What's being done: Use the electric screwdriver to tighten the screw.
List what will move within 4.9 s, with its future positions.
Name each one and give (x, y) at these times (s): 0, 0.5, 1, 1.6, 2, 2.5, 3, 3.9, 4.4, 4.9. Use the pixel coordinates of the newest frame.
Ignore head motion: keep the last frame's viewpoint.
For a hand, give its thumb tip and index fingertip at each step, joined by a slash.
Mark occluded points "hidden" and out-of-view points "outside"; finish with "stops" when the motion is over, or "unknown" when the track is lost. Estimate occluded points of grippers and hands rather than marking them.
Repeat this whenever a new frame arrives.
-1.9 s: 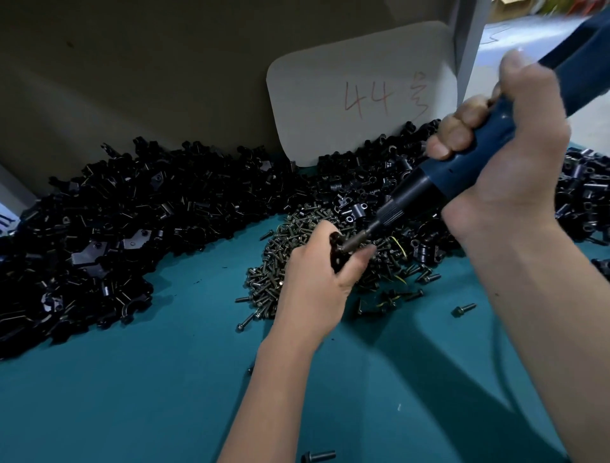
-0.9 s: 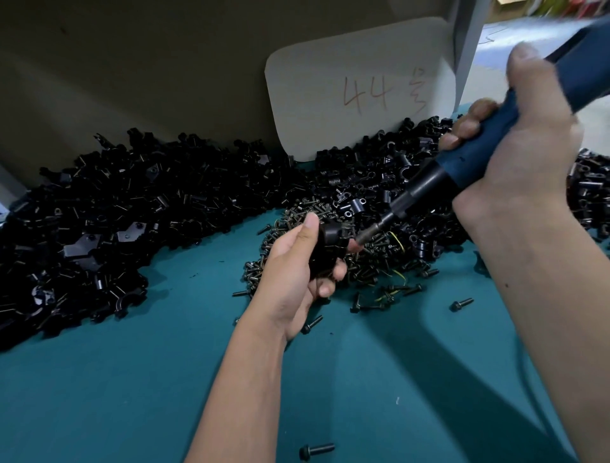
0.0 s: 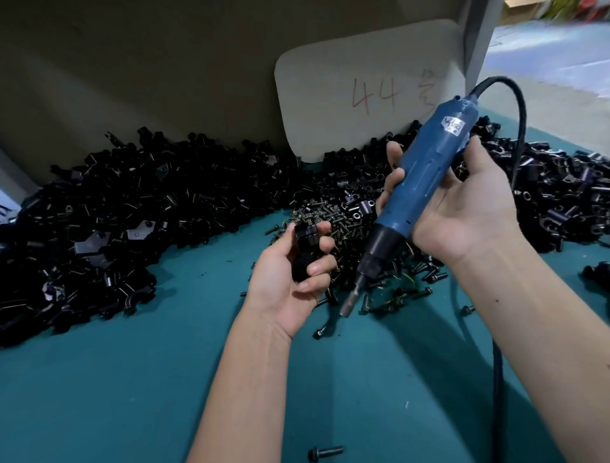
blue electric screwdriver: (413, 196) (375, 213) (373, 210) (394, 203) (494, 163) (495, 167) (492, 173) (492, 175) (495, 167) (431, 200)
black ring clamp assembly: (305, 250) (306, 249) (300, 248) (306, 242) (314, 243) (332, 245) (332, 246) (342, 257) (342, 253) (294, 248)
left hand: (298, 226)/(327, 230) (296, 221)/(324, 228) (291, 222)/(321, 228) (293, 213)/(313, 228) (329, 224)/(323, 235) (346, 231)/(335, 242) (348, 230)/(332, 242) (392, 257)/(343, 262) (383, 247)/(361, 235) (297, 224)/(302, 231)
right hand: (455, 129)/(413, 141) (420, 153)/(377, 159) (409, 154)/(371, 163) (439, 137)/(391, 153) (511, 88)/(520, 107) (496, 100)/(507, 119) (486, 118)/(501, 132) (502, 124)/(516, 137) (531, 96)/(521, 132) (423, 156)/(427, 162)

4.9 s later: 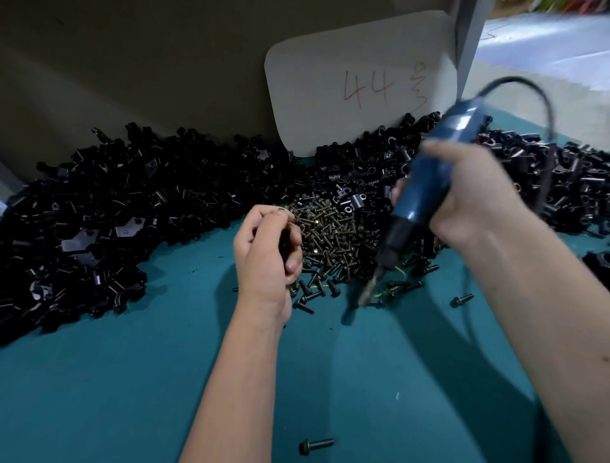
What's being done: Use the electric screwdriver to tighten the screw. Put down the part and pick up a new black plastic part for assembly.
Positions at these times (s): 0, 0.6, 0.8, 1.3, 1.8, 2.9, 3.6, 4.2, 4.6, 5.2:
blue electric screwdriver: (421, 193) (368, 257) stops
black ring clamp assembly: (284, 242) (302, 251) (301, 250) (311, 227) (310, 223) (296, 229) (283, 234) (303, 231) (306, 233) (309, 231)
left hand: (287, 218)/(291, 226) (305, 219)/(321, 231) (303, 215)/(325, 226) (333, 229)/(334, 208) (330, 230)/(326, 205) (262, 195)/(294, 217) (257, 194)/(291, 213) (314, 221)/(326, 211) (322, 226)/(332, 210) (323, 225)/(335, 205)
right hand: (413, 148)/(417, 154) (319, 208)/(312, 210) (320, 219)/(313, 221) (331, 197)/(332, 207) (330, 201)/(323, 200) (291, 232)/(320, 232) (311, 210)/(314, 222) (327, 197)/(321, 187) (323, 208)/(324, 199) (321, 203)/(316, 211)

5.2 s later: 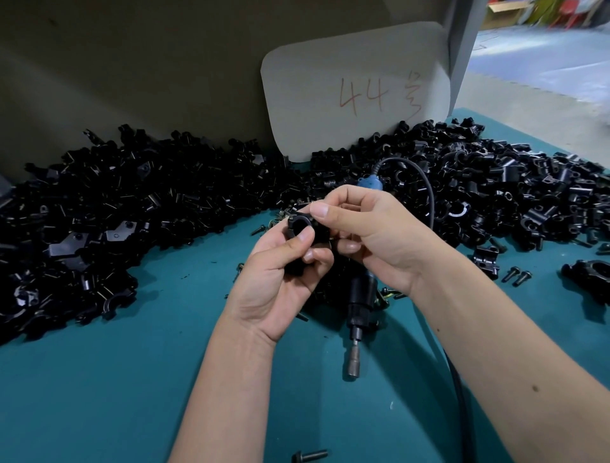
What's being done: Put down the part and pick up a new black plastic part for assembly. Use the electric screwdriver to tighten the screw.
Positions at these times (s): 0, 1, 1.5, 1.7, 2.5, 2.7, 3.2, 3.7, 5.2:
blue electric screwdriver: (363, 263) (363, 263) (363, 263) (363, 263) (381, 220) (380, 222) (387, 214) (461, 181) (477, 158)
black ring clamp assembly: (304, 238) (299, 233) (308, 231) (301, 240) (289, 242) (289, 243) (290, 240) (311, 250) (332, 272)
left hand: (319, 233)/(330, 212) (311, 229)/(323, 202) (328, 230)/(324, 201) (315, 232)/(321, 213) (301, 230)/(304, 214) (300, 229)/(302, 213) (305, 233)/(307, 212) (300, 214)/(310, 235) (319, 238)/(323, 263)
right hand: (317, 211)/(312, 218) (309, 203)/(301, 213) (310, 196)/(320, 214) (354, 174)/(378, 192) (417, 154)/(366, 186) (418, 167)/(363, 188) (429, 151)/(371, 178) (461, 106)/(464, 136) (446, 111)/(471, 123)

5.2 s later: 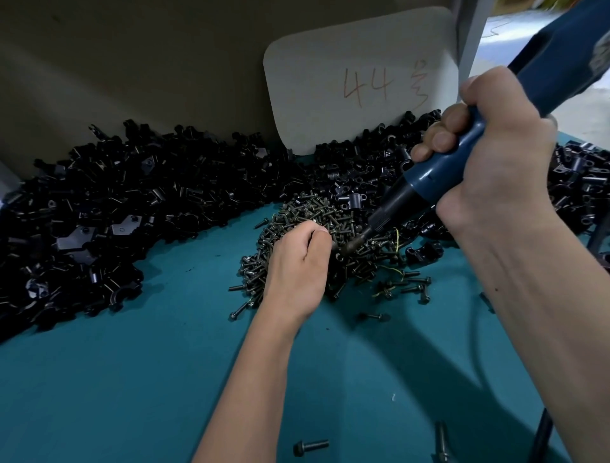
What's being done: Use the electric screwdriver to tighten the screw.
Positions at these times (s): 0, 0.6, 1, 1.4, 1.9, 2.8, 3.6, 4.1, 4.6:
blue electric screwdriver: (479, 143) (473, 144) (473, 145) (475, 145) (470, 147) (469, 149) (481, 158) (485, 150) (502, 114)
black ring clamp assembly: (335, 264) (330, 265) (330, 265) (329, 264) (328, 264) (332, 266) (318, 236) (312, 231) (243, 227)
left hand: (321, 230)/(325, 255) (316, 229)/(315, 253) (317, 229)/(316, 255) (315, 225)/(312, 250) (315, 227)/(314, 252) (318, 232)/(317, 257) (316, 216)/(315, 240) (308, 214)/(312, 237) (234, 215)/(250, 236)
right hand: (450, 97)/(476, 109) (445, 100)/(473, 110) (445, 102)/(471, 115) (448, 100)/(475, 116) (445, 101)/(470, 120) (446, 107)/(470, 123) (473, 114)/(488, 132) (467, 107)/(489, 121) outside/(519, 46)

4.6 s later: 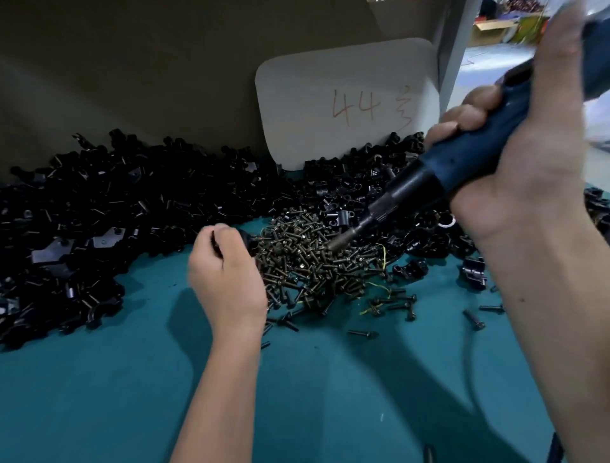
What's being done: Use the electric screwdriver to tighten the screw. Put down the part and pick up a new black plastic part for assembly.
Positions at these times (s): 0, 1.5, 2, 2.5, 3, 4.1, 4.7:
blue electric screwdriver: (481, 148) (337, 243) stops
black ring clamp assembly: (232, 243) (592, 307) hidden hidden hidden hidden hidden
black plastic clamp half: hidden hidden hidden hidden (197, 222) (269, 243) (291, 232)
black plastic clamp half with socket: hidden hidden hidden hidden hidden (305, 221) (345, 212)
left hand: (222, 231)/(238, 252) (603, 308)/(597, 319) (467, 267)/(489, 257) (408, 236)/(430, 228) (220, 243)/(212, 223) (278, 247)/(256, 247) (276, 238)/(289, 214)
right hand: (531, 27)/(495, 87) (569, 274)/outside (477, 256)/(471, 251) (439, 207)/(427, 222) (276, 234)/(271, 216) (289, 218)/(290, 196) (336, 215)/(341, 190)

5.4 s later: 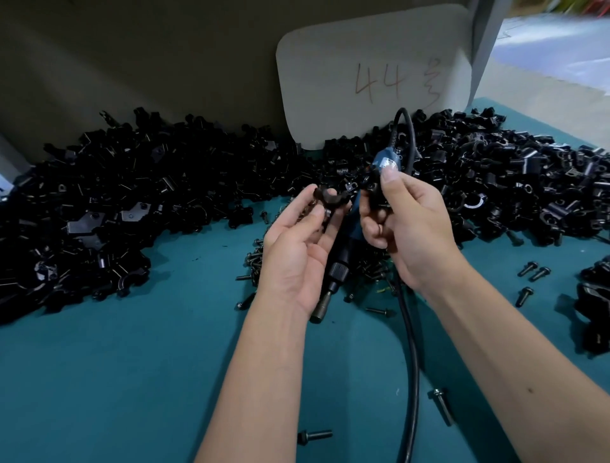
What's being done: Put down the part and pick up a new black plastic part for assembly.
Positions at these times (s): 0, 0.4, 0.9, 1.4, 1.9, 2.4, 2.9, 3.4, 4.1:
black plastic clamp half: (331, 199) (340, 200) (343, 197) (337, 200) (344, 202) (322, 202) (324, 202) (349, 208) (345, 197)
black plastic clamp half with socket: (376, 189) (368, 185) (355, 198) (350, 201) (355, 204) (332, 207) (333, 207) (360, 214) (358, 205)
small metal screw: hidden hidden hidden hidden hidden hidden (375, 233) (359, 192) (349, 185)
left hand: (320, 214)/(320, 191) (344, 211)/(335, 189) (350, 214)/(343, 189) (343, 209)/(330, 194) (348, 215)/(338, 198) (334, 205)/(326, 199) (336, 202)/(324, 197) (358, 214)/(346, 194) (353, 205)/(344, 189)
right hand: (384, 166)/(373, 197) (360, 195)/(370, 177) (360, 204)/(346, 182) (355, 215)/(350, 188) (358, 224)/(357, 197) (372, 290)/(380, 268) (371, 240)/(379, 247) (361, 181)/(375, 198) (358, 189)/(347, 184)

